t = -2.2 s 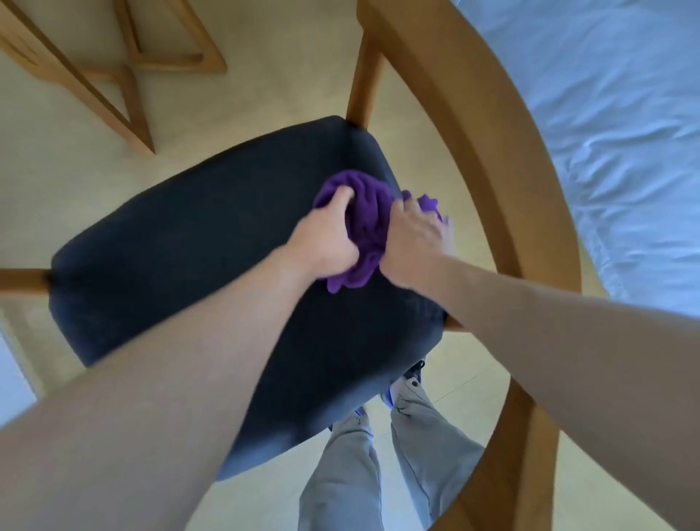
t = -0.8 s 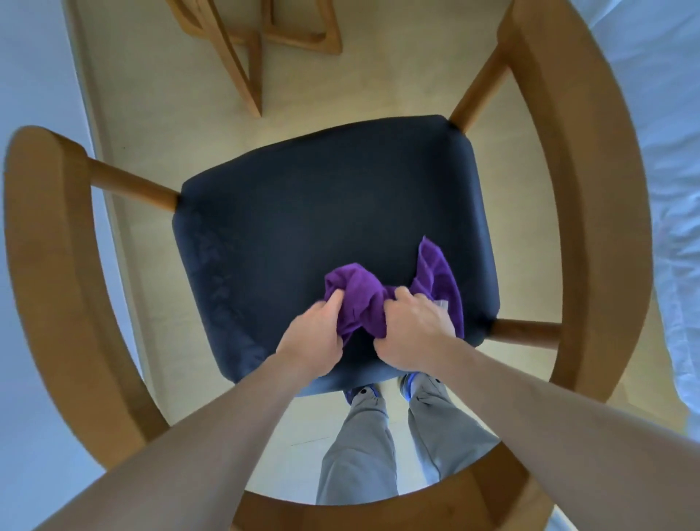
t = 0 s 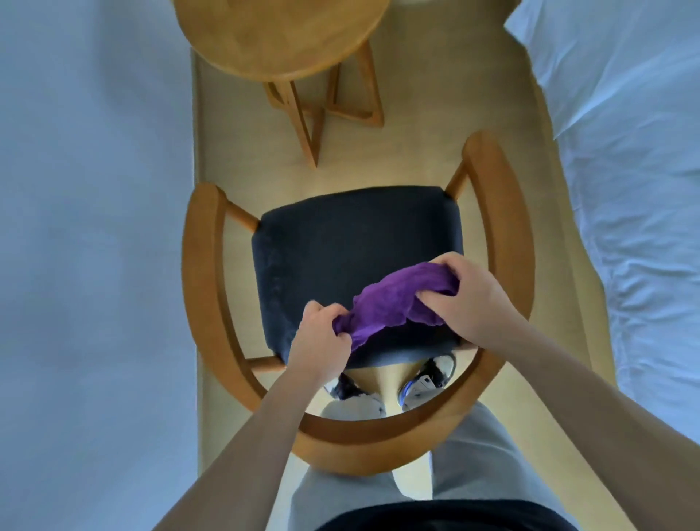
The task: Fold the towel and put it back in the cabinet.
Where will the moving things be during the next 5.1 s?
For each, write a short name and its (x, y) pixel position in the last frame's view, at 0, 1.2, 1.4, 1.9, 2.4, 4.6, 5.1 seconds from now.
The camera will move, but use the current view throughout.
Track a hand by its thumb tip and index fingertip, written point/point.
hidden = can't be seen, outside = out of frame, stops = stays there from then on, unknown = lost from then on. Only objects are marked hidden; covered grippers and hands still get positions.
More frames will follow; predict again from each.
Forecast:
left hand: (342, 327)/(354, 317) (138, 155)/(171, 83) unknown

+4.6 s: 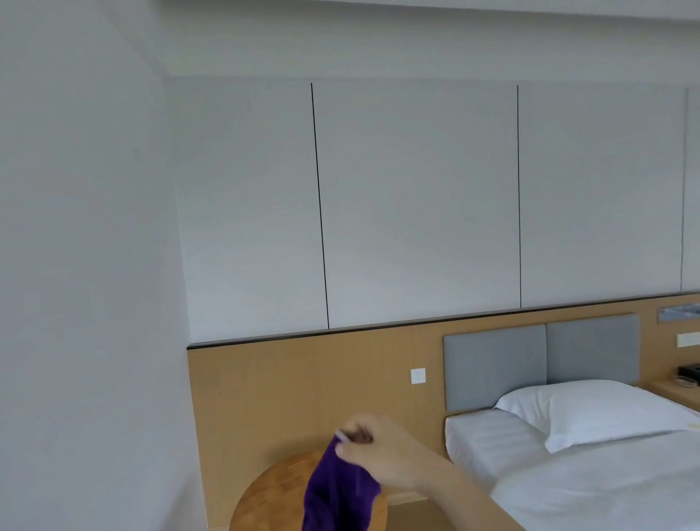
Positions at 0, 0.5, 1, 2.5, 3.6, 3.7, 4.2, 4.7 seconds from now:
purple towel: hidden hidden (349, 458) outside outside outside hidden hidden

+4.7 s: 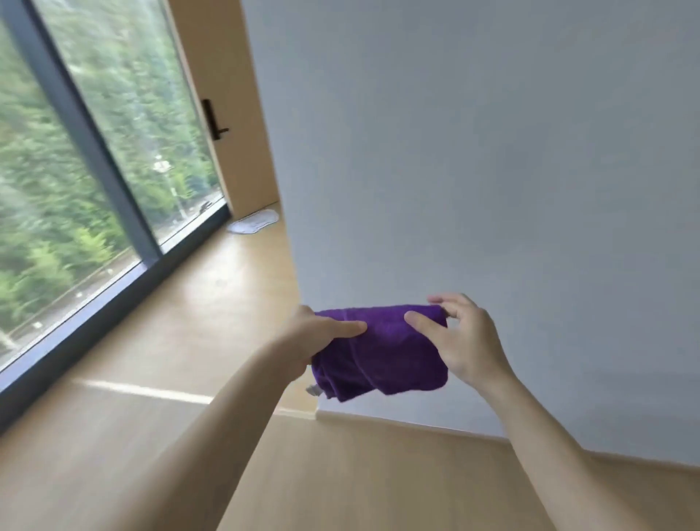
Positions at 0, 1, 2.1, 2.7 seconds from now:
purple towel: (381, 350) (167, 244) (259, 187) (295, 163)
left hand: (372, 328)/(340, 327) (139, 230)/(143, 239) (252, 176)/(255, 183) (293, 158)/(296, 160)
right hand: (405, 315)/(417, 317) (185, 230)/(186, 219) (276, 179)/(277, 182) (300, 159)/(308, 163)

